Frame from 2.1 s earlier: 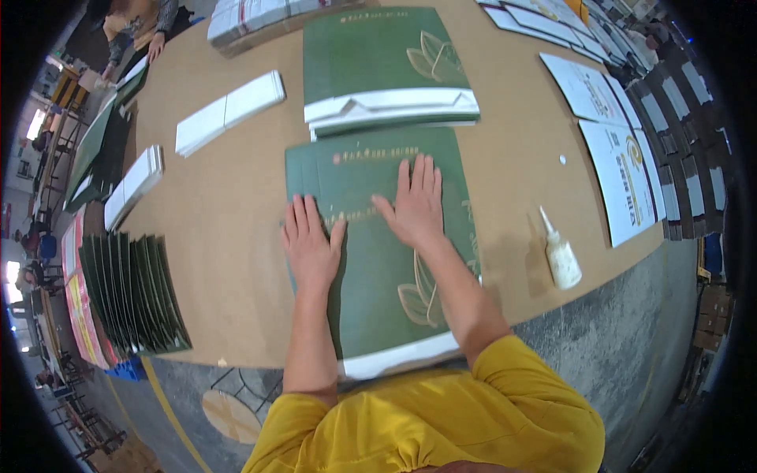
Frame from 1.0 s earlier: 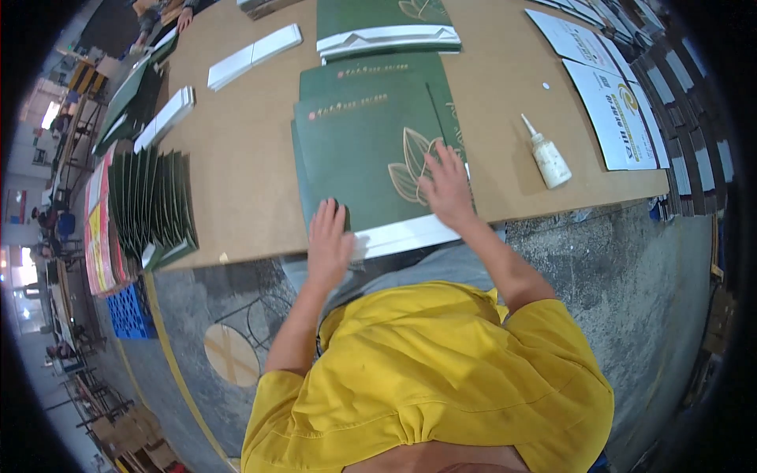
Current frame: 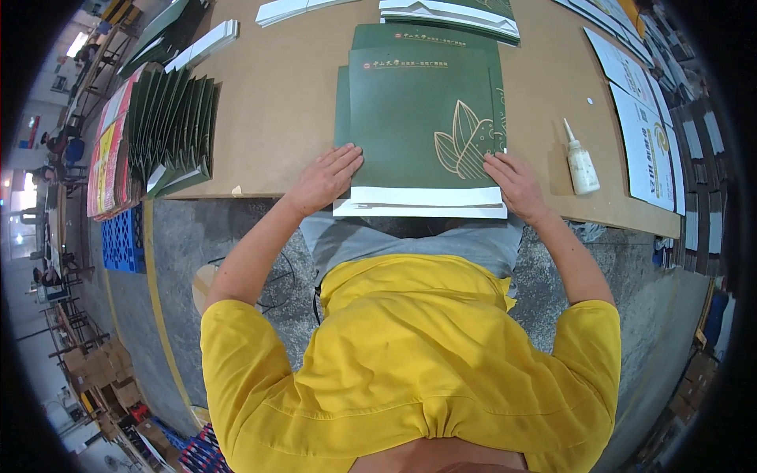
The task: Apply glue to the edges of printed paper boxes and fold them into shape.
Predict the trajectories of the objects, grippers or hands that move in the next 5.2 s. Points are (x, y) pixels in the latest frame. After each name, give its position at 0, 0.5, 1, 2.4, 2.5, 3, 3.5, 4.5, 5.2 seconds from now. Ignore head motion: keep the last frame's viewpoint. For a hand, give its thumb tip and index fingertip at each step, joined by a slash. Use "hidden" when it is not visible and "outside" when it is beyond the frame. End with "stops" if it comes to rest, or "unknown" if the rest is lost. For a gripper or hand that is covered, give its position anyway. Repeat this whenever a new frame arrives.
green paper bag with gold leaf print and white bottom flaps: (421, 124) (423, 122) (424, 124) (427, 109) (425, 108) (424, 109) (431, 113) (423, 122) (422, 121)
left hand: (346, 177)/(361, 156) (343, 174)/(355, 157) (343, 169)/(353, 161) (350, 163)/(348, 156) (349, 163)/(347, 156) (350, 158)/(346, 160) (363, 157)/(357, 157) (474, 182)/(468, 176) (491, 174)/(483, 174)
right hand: (501, 182)/(489, 163) (499, 177)/(487, 167) (504, 173)/(492, 165) (378, 159)/(381, 160) (375, 165)/(375, 163) (369, 167)/(371, 161) (381, 177)/(376, 168) (511, 156)/(499, 173) (498, 166)/(500, 172)

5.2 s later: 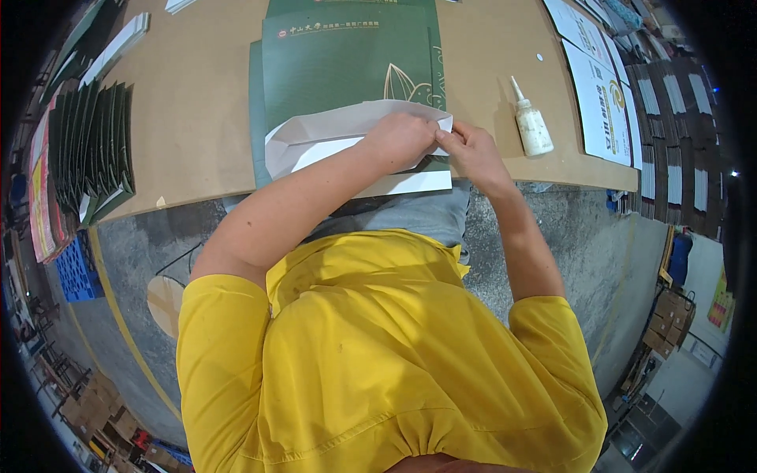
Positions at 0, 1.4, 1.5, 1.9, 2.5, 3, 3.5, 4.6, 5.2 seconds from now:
left hand: (430, 141)/(421, 141) (424, 131)/(422, 124) (425, 128)/(424, 124) (423, 136)/(417, 128) (329, 179)/(333, 141) (339, 157)/(301, 115) (353, 157)/(317, 119) (356, 155)/(333, 124) (373, 157)/(342, 125)
right hand: (438, 131)/(441, 137) (445, 126)/(449, 128) (443, 126)/(448, 128) (441, 121)/(441, 124) (361, 130)/(402, 91) (356, 151)/(386, 99) (361, 154)/(383, 103) (296, 132)/(305, 123) (300, 135)/(307, 126)

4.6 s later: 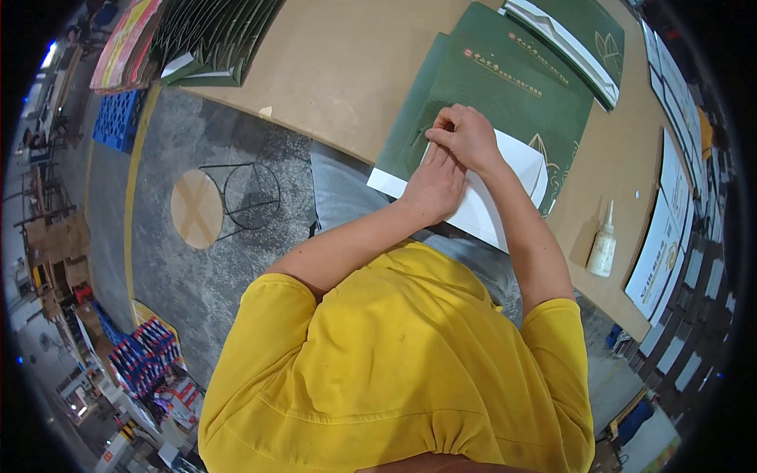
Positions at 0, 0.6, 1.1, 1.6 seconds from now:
left hand: (464, 184)/(462, 146) (478, 195)/(468, 152) (480, 192)/(469, 148) (479, 188)/(467, 151)
right hand: (431, 131)/(442, 130) (432, 137)/(442, 132) (428, 133)/(440, 130) (420, 145)/(440, 132)

